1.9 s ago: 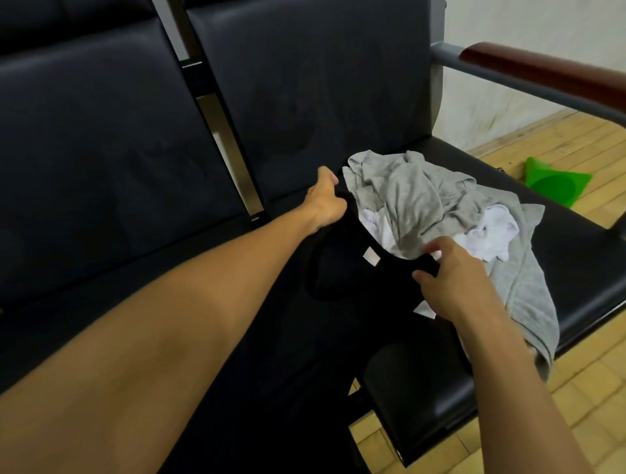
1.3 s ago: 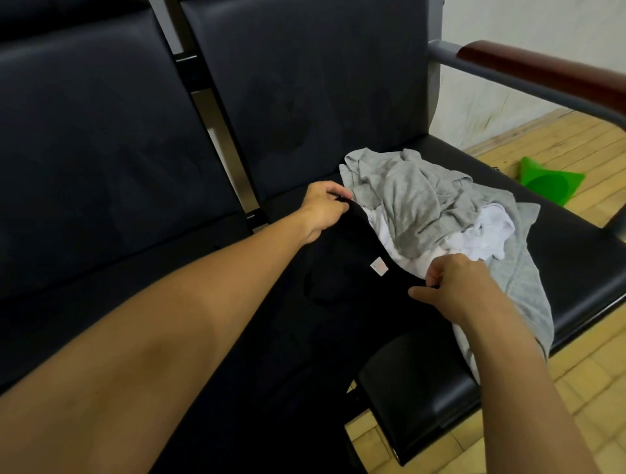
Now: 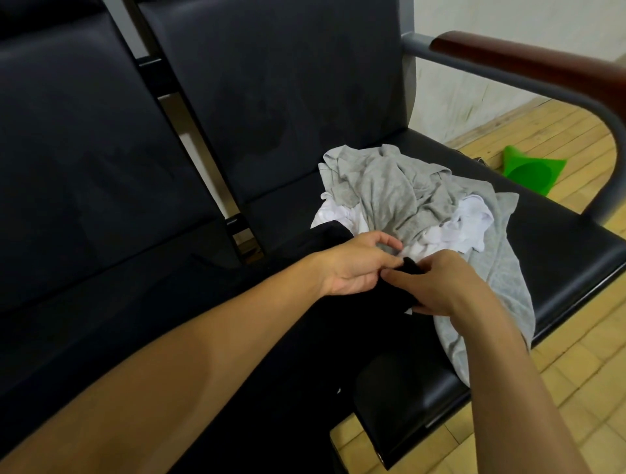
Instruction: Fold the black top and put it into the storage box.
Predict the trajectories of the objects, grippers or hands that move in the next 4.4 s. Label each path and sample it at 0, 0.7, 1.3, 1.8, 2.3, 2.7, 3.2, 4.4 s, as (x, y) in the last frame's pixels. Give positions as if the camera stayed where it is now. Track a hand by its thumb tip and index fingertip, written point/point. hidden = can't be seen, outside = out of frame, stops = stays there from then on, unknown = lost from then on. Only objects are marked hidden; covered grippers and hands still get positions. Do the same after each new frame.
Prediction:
black top: (279, 376) (260, 360) outside (175, 444) (111, 440) outside hidden (51, 435)
left hand: (401, 264)/(405, 246) (315, 230)/(318, 224) (75, 318)/(90, 305) (196, 304)/(237, 273) (14, 300)/(22, 283) unknown
right hand: (378, 274)/(404, 284) (397, 284)/(420, 278) (129, 434)/(140, 407) (266, 433)/(288, 363) (241, 281)/(249, 304) outside unknown

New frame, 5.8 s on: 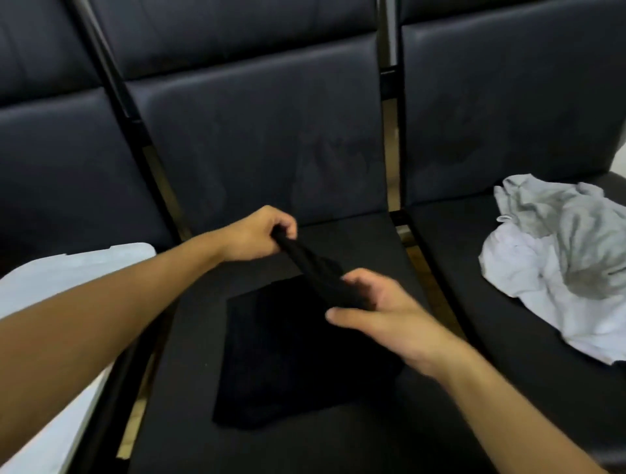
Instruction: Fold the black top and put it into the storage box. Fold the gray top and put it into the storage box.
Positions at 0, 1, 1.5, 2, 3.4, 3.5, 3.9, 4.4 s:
black top: (298, 342) (152, 403) outside outside hidden hidden hidden hidden
gray tank top: (572, 230) (572, 230) (572, 230) (572, 230) (572, 230) (572, 230) (599, 236) (361, 316)
left hand: (279, 250)/(289, 247) (105, 384)/(94, 366) unknown
right hand: (323, 318)/(326, 294) (188, 343)/(178, 348) outside outside outside outside outside (486, 261)/(457, 226)

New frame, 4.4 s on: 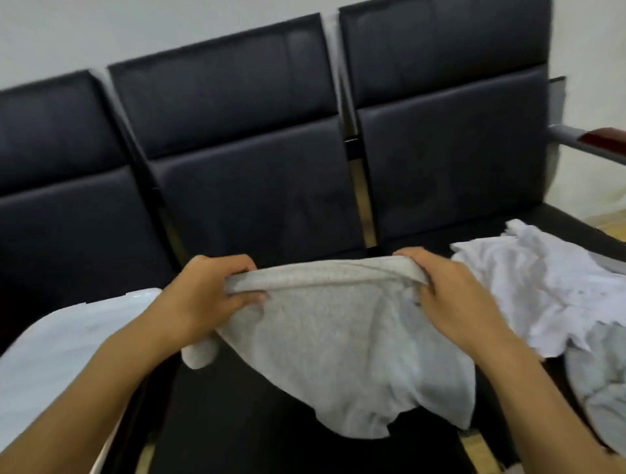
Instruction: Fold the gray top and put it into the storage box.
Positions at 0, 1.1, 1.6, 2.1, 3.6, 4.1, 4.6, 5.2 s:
gray tank top: (342, 337) (244, 307) (279, 380) (312, 366) (288, 348) (304, 359) (276, 336) (153, 306)
left hand: (264, 300)/(258, 292) (106, 396)/(124, 380) (204, 440)/(200, 453) (385, 307)/(384, 283) (268, 268)/(281, 278) (339, 293)/(351, 289) (265, 244)/(270, 244) outside
right hand: (414, 280)/(392, 257) (343, 333)/(353, 345) (360, 389)/(377, 402) (390, 327)/(394, 324) (318, 307)/(311, 313) (352, 384)/(366, 338) (380, 275)/(377, 279) (319, 128)/(295, 147)

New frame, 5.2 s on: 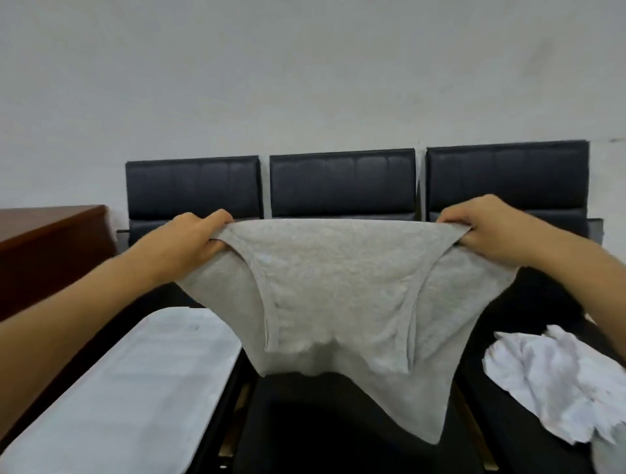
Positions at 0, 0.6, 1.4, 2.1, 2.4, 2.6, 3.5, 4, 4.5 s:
gray tank top: (347, 303) (331, 389) (344, 370) (349, 417) (370, 419) (386, 416) (334, 435) (114, 436) outside
left hand: (230, 238)/(233, 232) (252, 288)/(254, 296) (280, 303)/(284, 303) (327, 399)/(321, 404) (401, 380)/(404, 359) (419, 369)/(424, 372) (343, 388)/(366, 387) (83, 469)/(94, 450) outside
right hand: (445, 240)/(433, 246) (415, 290)/(415, 299) (397, 303)/(394, 306) (425, 425)/(441, 422) (426, 435)/(445, 432) (446, 412)/(464, 417) (361, 430)/(366, 422) (188, 397)/(170, 401) outside

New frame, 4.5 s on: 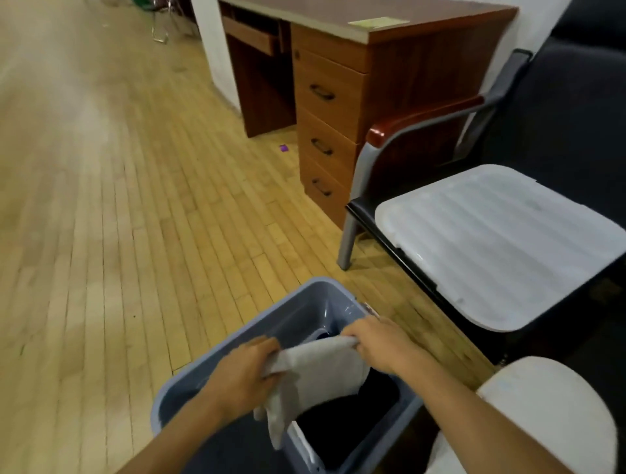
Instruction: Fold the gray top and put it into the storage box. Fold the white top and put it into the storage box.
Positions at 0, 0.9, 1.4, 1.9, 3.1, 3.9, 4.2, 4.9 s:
gray tank top: (313, 376) (441, 414) hidden hidden hidden hidden hidden hidden
left hand: (279, 373)/(278, 368) (535, 325)/(522, 328) outside unknown
right hand: (365, 341)/(357, 357) (575, 308)/(581, 335) unknown

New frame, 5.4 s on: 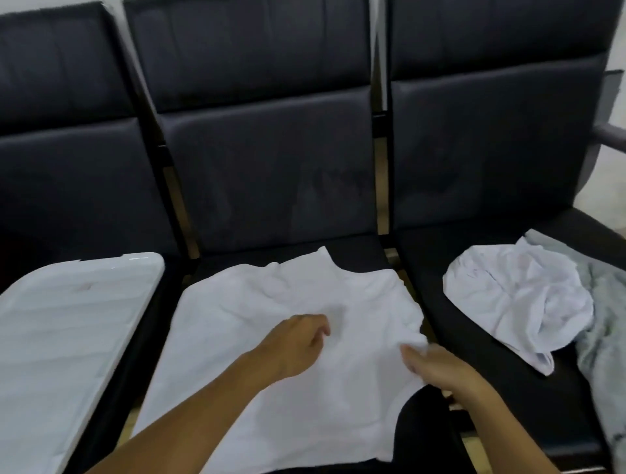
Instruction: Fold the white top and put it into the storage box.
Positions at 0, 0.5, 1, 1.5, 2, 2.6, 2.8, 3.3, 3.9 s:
white tank top: (303, 381) (341, 330) (350, 323) (377, 333) (385, 338) (335, 309) (291, 327) (313, 336) (261, 300)
left hand: (316, 334)/(327, 336) (406, 284)/(396, 267) (411, 238)/(409, 234) (464, 251)/(465, 236) (458, 265)/(468, 257) (359, 219)/(357, 228) (265, 247)/(284, 261) (358, 276)/(360, 281) (231, 174)/(235, 187)
right hand: (401, 344)/(416, 352) (446, 305)/(445, 305) (480, 320)/(478, 302) (544, 341)/(516, 317) (490, 342)/(502, 329) (410, 279)/(411, 296) (335, 325)/(329, 331) (367, 366)/(376, 340) (373, 291)/(381, 297)

